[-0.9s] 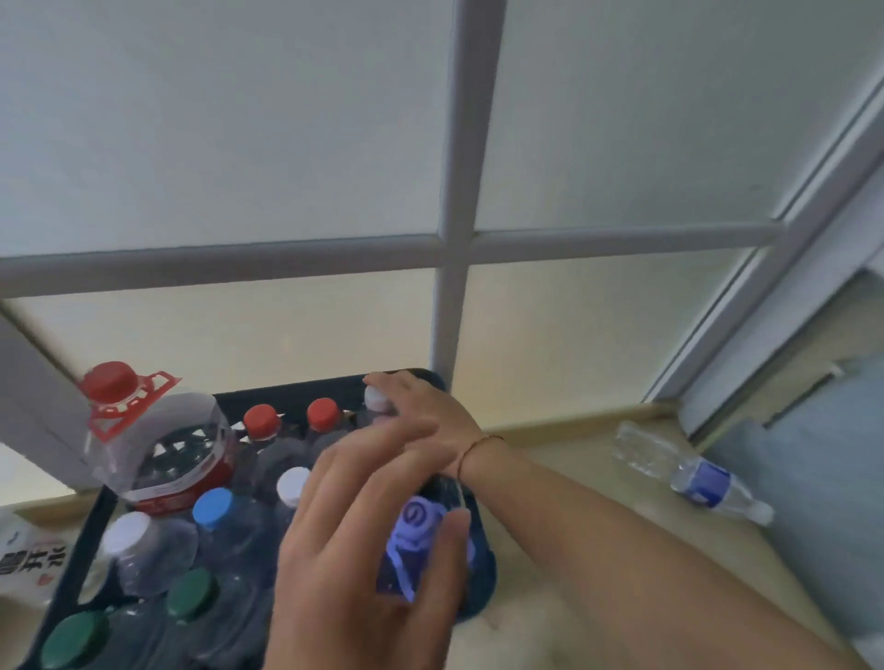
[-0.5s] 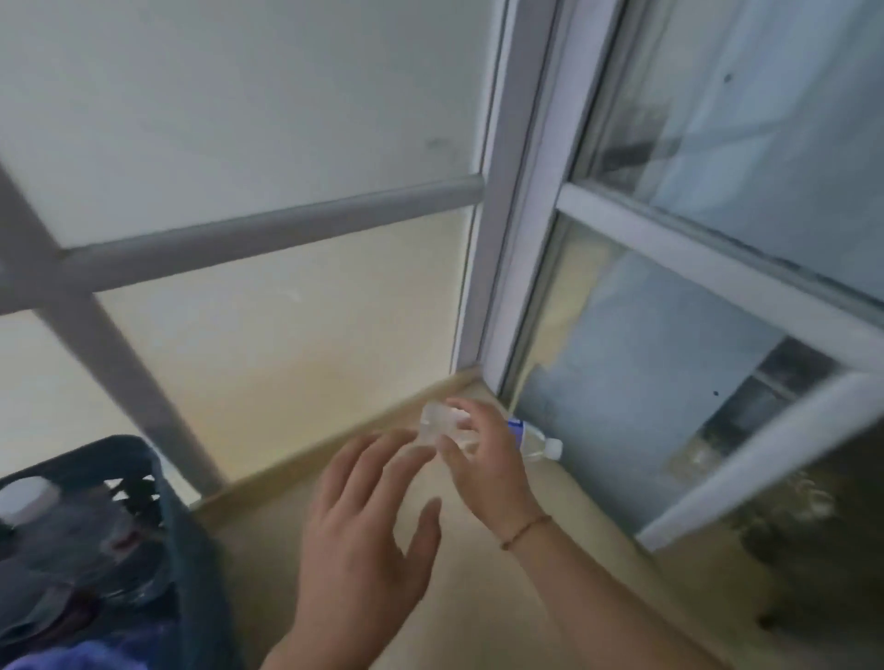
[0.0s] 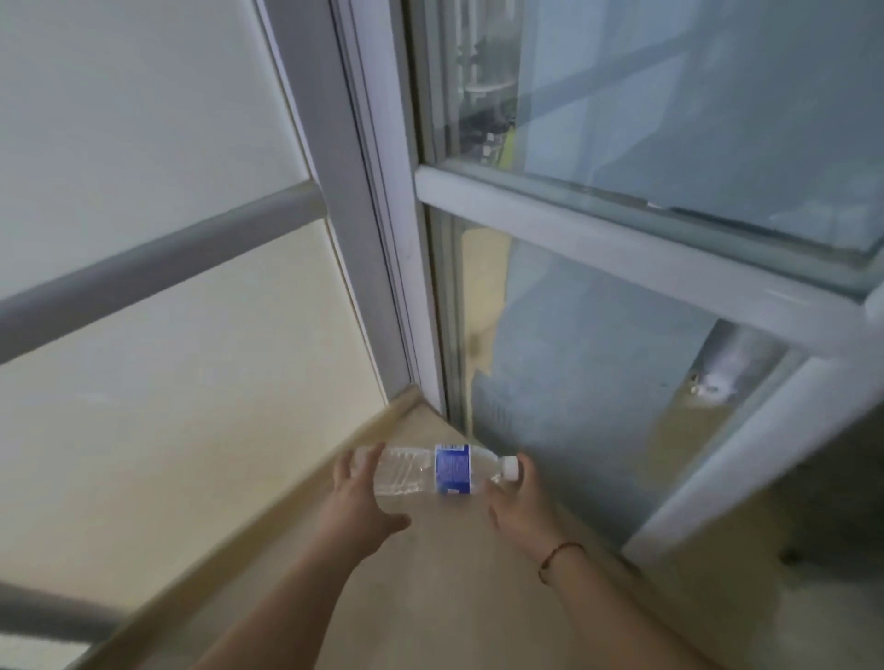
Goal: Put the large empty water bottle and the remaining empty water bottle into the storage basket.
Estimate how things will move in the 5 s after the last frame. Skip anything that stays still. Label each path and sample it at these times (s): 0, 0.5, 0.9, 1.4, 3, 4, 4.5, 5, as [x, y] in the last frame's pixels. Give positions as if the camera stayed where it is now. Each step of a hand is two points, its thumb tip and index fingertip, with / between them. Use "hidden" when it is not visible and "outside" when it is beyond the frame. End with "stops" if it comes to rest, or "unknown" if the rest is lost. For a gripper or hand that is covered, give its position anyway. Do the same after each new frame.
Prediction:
small clear bottle with blue label and white cap: [442, 470] [443, 467] [389, 480] hidden hidden outside stops
left hand: [410, 515]/[377, 437] [410, 511]/[409, 448] [412, 530]/[361, 481] outside unknown
right hand: [481, 484]/[495, 468] [469, 474]/[505, 443] [370, 491]/[399, 414] unknown

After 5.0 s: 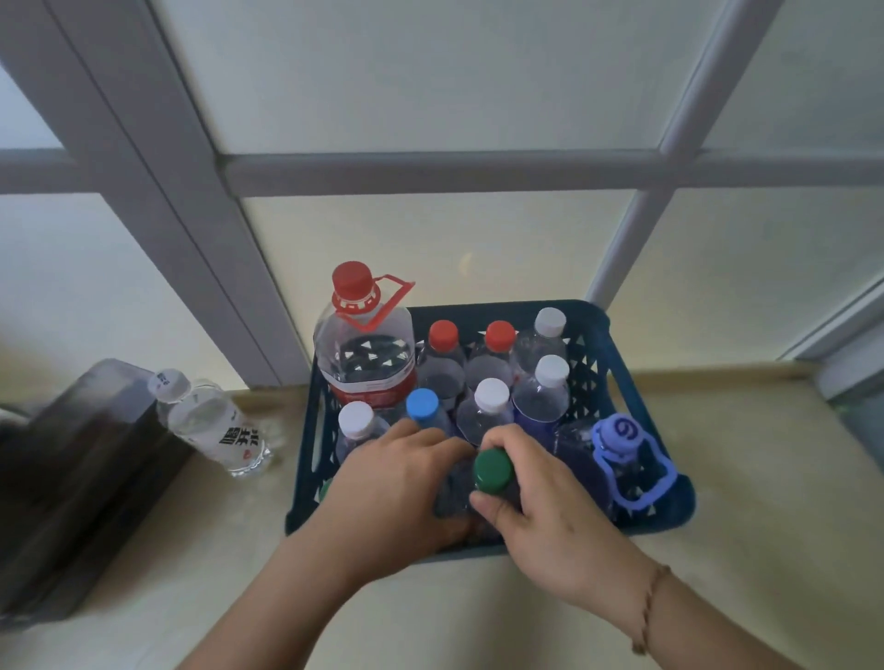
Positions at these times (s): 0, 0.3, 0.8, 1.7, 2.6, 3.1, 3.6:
small clear bottle with white printed label and cap: [213, 426] [213, 426] [213, 426] [457, 165] [645, 347] [587, 392] [583, 397]
left hand: [483, 520]/[476, 460] [470, 514]/[473, 475] [198, 412]/[109, 384] [566, 270]/outside [556, 408]/[555, 362] [559, 409]/[549, 368] [561, 402]/[545, 361]
right hand: [467, 491]/[479, 464] [469, 503]/[477, 474] [463, 513]/[454, 434] unknown

